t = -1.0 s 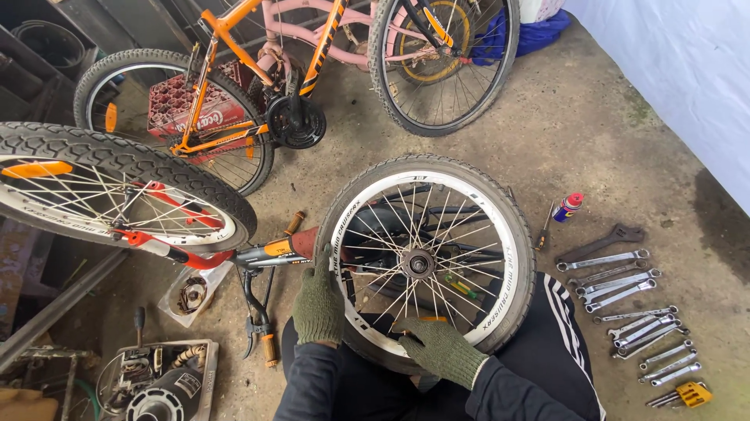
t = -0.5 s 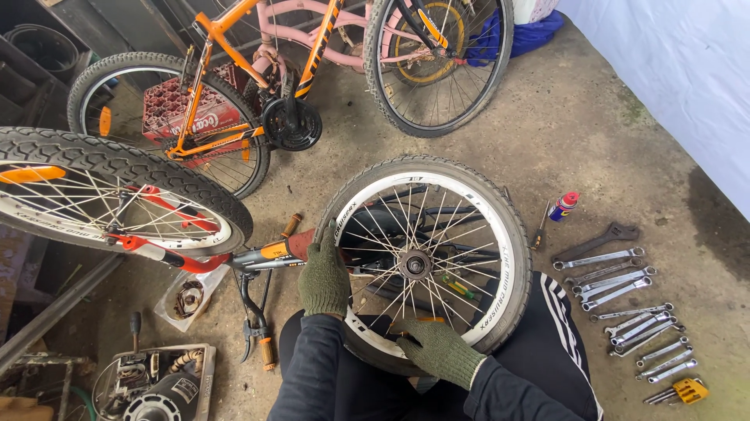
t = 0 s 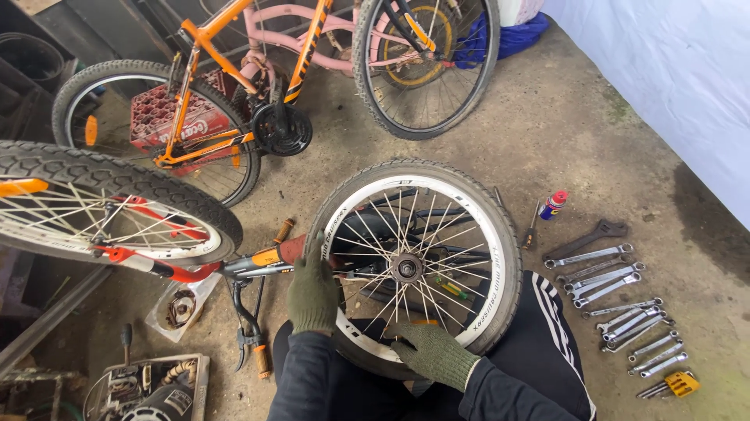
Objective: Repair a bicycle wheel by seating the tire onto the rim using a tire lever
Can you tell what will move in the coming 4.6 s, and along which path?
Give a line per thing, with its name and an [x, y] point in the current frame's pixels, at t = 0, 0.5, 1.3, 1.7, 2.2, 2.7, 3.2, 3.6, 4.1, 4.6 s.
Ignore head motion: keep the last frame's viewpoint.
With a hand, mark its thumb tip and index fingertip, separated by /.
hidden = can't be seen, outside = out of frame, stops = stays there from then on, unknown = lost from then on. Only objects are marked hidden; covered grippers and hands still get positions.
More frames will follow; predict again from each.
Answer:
left hand: [326, 261]/[319, 233] [326, 311]/[316, 277] [326, 295]/[320, 265] [336, 256]/[327, 225] [342, 249]/[334, 217] [326, 307]/[318, 279] [328, 306]/[322, 278] [335, 260]/[327, 233] [342, 244]/[335, 217] [342, 251]/[333, 220]

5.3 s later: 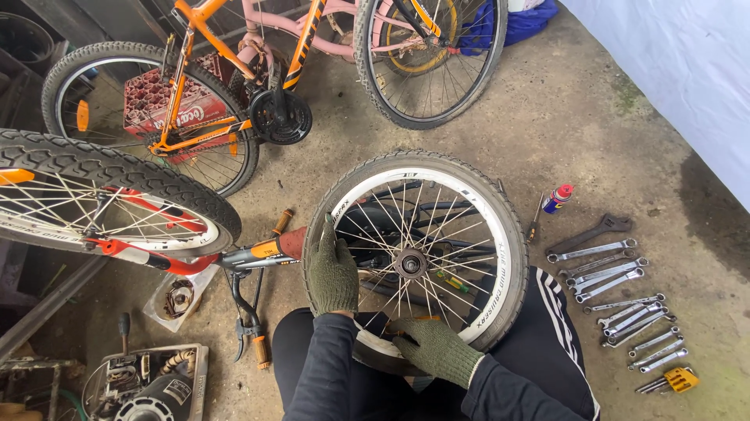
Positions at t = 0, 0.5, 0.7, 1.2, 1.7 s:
left hand: [340, 247]/[331, 221] [347, 241]/[333, 211] [350, 239]/[336, 207] [354, 224]/[347, 192] [363, 219]/[356, 187]

